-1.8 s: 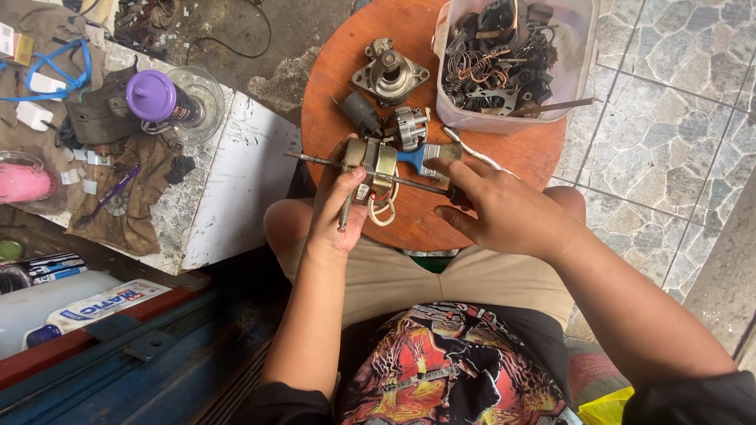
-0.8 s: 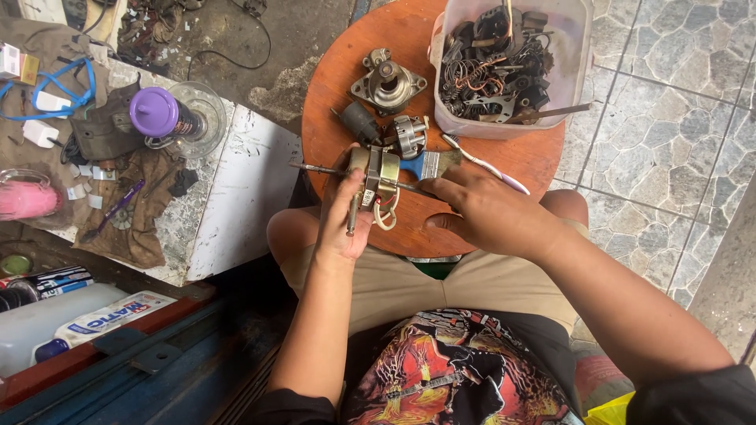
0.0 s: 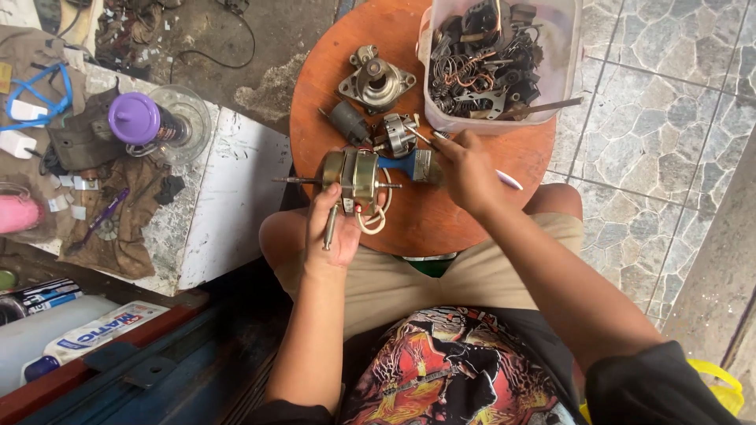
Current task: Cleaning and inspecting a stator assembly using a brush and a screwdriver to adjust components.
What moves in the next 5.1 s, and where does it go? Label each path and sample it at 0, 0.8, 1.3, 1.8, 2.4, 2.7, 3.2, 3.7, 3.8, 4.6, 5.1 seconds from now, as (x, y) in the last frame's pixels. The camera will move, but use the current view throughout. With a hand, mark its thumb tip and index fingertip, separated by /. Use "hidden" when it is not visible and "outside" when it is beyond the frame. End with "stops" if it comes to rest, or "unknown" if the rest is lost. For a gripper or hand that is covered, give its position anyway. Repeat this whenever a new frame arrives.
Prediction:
brass-colored electric motor with shaft: (350, 178) (339, 181) (342, 181) (339, 181) (328, 184) (332, 185) (335, 185) (350, 179) (373, 180) (407, 180) (404, 178)
red-handled screwdriver: (439, 149) (451, 138) (424, 127) (432, 134) (435, 143) stops
blue-handled paintbrush: (409, 164) (409, 164) (409, 164) (409, 164) (406, 169) (423, 140) (462, 74) (445, 92) stops
left hand: (336, 172)/(342, 159) (327, 177)/(330, 174) (331, 184)/(333, 177) (328, 183)/(332, 172) (314, 183)/(316, 177) (320, 188)/(322, 181) (323, 186)/(323, 173) (341, 180)/(342, 164) (364, 178)/(364, 161) (404, 168)/(387, 162) (378, 183)/(361, 166)
right hand: (437, 155)/(434, 141) (452, 152)/(449, 140) (422, 143)/(422, 133) (419, 170)/(422, 153) (415, 200)/(413, 154) (417, 176)/(414, 150) (446, 100)/(449, 82) (437, 153)/(441, 131) (408, 194)/(416, 159) (417, 190)/(427, 172) (411, 180)/(419, 166)

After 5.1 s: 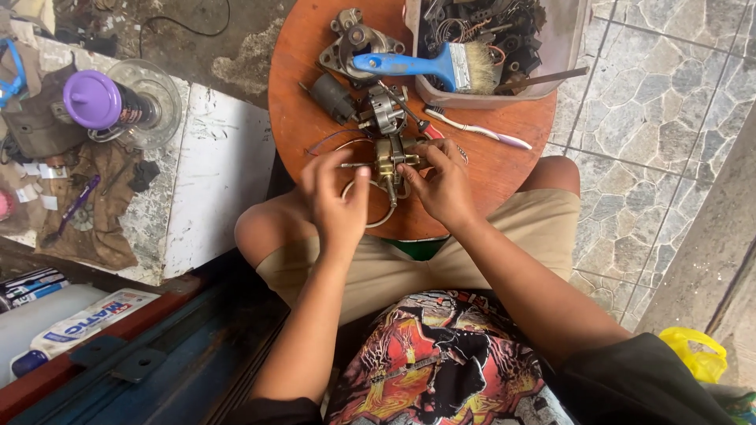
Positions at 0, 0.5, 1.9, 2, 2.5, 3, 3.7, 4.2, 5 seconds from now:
brass-colored electric motor with shaft: (393, 163) (391, 167) (382, 170) (384, 168) (393, 191) (351, 184) (346, 179) (346, 185) (348, 187)
red-handled screwdriver: (423, 125) (423, 125) (423, 125) (423, 125) (423, 125) (427, 128) (449, 169) (472, 217) (469, 228)
left hand: (365, 169)/(346, 152) (383, 164)/(380, 153) (369, 185)/(359, 170) (370, 181)/(357, 169) (362, 194)/(378, 155) (332, 182)/(353, 161) (334, 203)/(342, 154) (336, 209)/(345, 155) (333, 206)/(326, 152)
right hand: (402, 165)/(409, 149) (406, 159)/(404, 153) (382, 203)/(388, 146) (381, 193)/(391, 143) (397, 234)/(411, 156) (452, 149)/(450, 136) (474, 194)/(460, 170) (505, 236)/(483, 211) (490, 231)/(498, 258)

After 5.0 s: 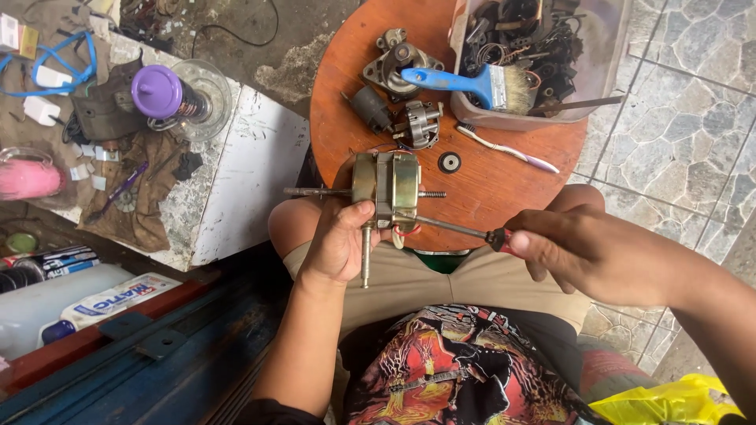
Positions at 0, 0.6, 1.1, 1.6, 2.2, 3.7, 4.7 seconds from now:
brass-colored electric motor with shaft: (385, 189) (382, 188) (396, 176) (371, 168) (398, 174) (411, 184) (409, 187)
red-handled screwdriver: (497, 238) (494, 229) (500, 234) (511, 185) (454, 153) stops
left hand: (370, 204)/(368, 156) (367, 198)/(389, 167) (383, 192)/(375, 138) (357, 172)/(370, 150) (388, 182)/(391, 157) (407, 199)/(401, 168) (401, 192)/(410, 178)
right hand: (518, 243)/(523, 271) (503, 261)/(503, 215) (522, 237)/(495, 235) (511, 202)/(513, 175) (465, 164)/(465, 160) (435, 203)/(436, 196) (469, 186)/(475, 168)

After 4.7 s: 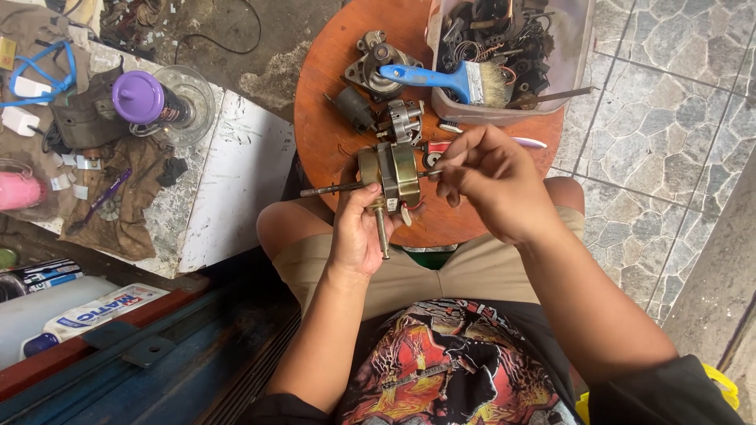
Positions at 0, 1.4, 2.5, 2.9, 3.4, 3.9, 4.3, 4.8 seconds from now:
small metal screw: (433, 172) hidden hidden hidden (402, 195) (426, 213) (430, 219) (434, 221)
left hand: (380, 182)/(389, 168) (401, 186)/(378, 138) (381, 166)/(354, 155) (426, 181)/(421, 172) (405, 206)/(399, 193) (420, 218)/(414, 207) (424, 220)/(425, 214) (432, 227)/(426, 215)
right hand: (447, 174)/(451, 155) (435, 168)/(443, 163) (438, 173)/(444, 169) (422, 175)/(423, 176) (451, 192)/(436, 179) (432, 220)/(435, 216) (432, 215)/(436, 214) (446, 211)/(442, 194)

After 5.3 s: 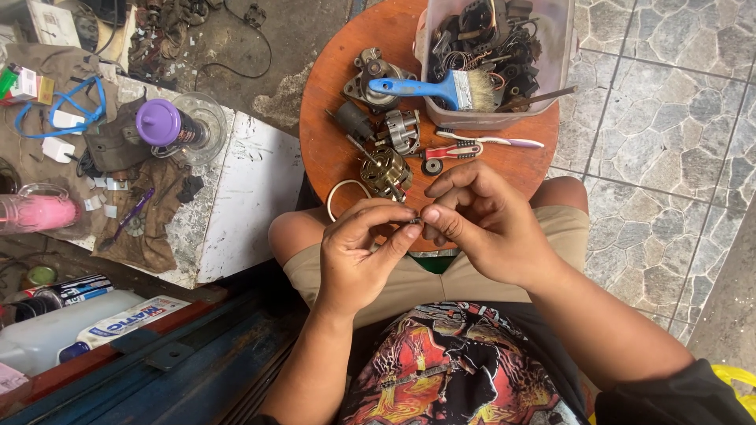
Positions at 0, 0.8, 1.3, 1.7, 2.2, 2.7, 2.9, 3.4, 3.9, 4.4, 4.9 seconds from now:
small metal screw: (419, 220) (413, 219) (413, 218) (418, 222) (426, 218) (417, 212) (418, 208) (420, 204) (420, 202) (426, 191) hidden
left hand: (415, 226)/(409, 214) (413, 229)/(407, 213) (416, 226)/(408, 209) (417, 233)/(400, 193) (418, 222)/(416, 210) (414, 225)/(402, 207) (410, 218)/(406, 206) (414, 213)/(404, 184) (422, 219)/(411, 189) (426, 202)/(420, 185) (372, 179)/(364, 169)
right hand: (428, 215)/(430, 191) (425, 217)/(421, 218) (426, 217)/(429, 222) (433, 215)/(437, 232) (437, 204)/(445, 231) (426, 209)/(424, 205) (427, 209)/(423, 203) (431, 204)/(431, 198) (431, 201)/(429, 194) (436, 190)/(436, 185) (439, 189)/(438, 183)

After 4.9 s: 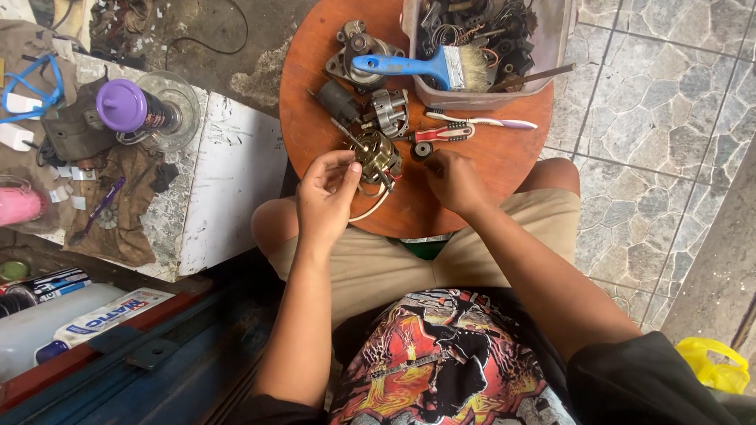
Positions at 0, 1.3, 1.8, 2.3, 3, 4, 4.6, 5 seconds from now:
brass-colored electric motor with shaft: (376, 157) (362, 168) (363, 175) (326, 185) (289, 193) (289, 197) (294, 199) (302, 201)
red-handled screwdriver: (413, 137) (413, 137) (413, 137) (416, 136) (419, 165) (422, 191) (426, 194) (417, 187)
left hand: (359, 166)/(350, 155) (378, 187)/(350, 148) (345, 162)/(351, 158) (305, 174)/(348, 165) (300, 172)/(329, 171) (319, 182)/(320, 171) (331, 182)/(328, 163) (339, 183)/(334, 165)
right hand: (429, 173)/(428, 167) (384, 194)/(392, 155) (381, 207)/(381, 164) (429, 149)/(427, 139) (449, 181)/(437, 161) (449, 199)/(439, 187) (433, 212)/(428, 183) (421, 192)/(426, 183)

